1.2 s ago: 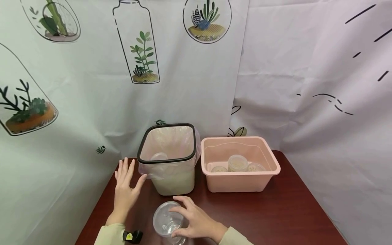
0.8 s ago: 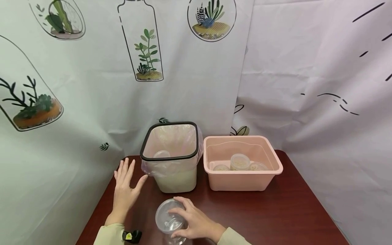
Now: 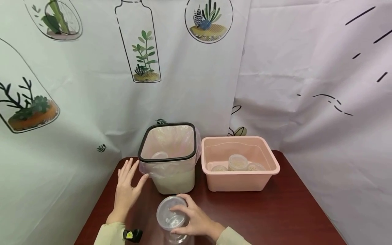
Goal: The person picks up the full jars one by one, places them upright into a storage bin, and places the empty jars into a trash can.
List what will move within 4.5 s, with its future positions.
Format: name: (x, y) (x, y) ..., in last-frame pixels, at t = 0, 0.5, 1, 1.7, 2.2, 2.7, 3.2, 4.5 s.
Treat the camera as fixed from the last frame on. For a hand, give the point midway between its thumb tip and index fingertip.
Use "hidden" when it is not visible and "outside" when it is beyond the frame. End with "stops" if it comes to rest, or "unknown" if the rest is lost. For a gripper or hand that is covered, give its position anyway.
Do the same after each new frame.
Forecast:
empty clear plastic jar with lid: (173, 217) (175, 212) (177, 198) (180, 181) (182, 163) (180, 144) (182, 134) (171, 141)
left hand: (138, 171) (142, 162) (146, 158) (150, 160) stops
right hand: (167, 226) (169, 220) (173, 207) (177, 190) (179, 172) (177, 152) (178, 140) (167, 145)

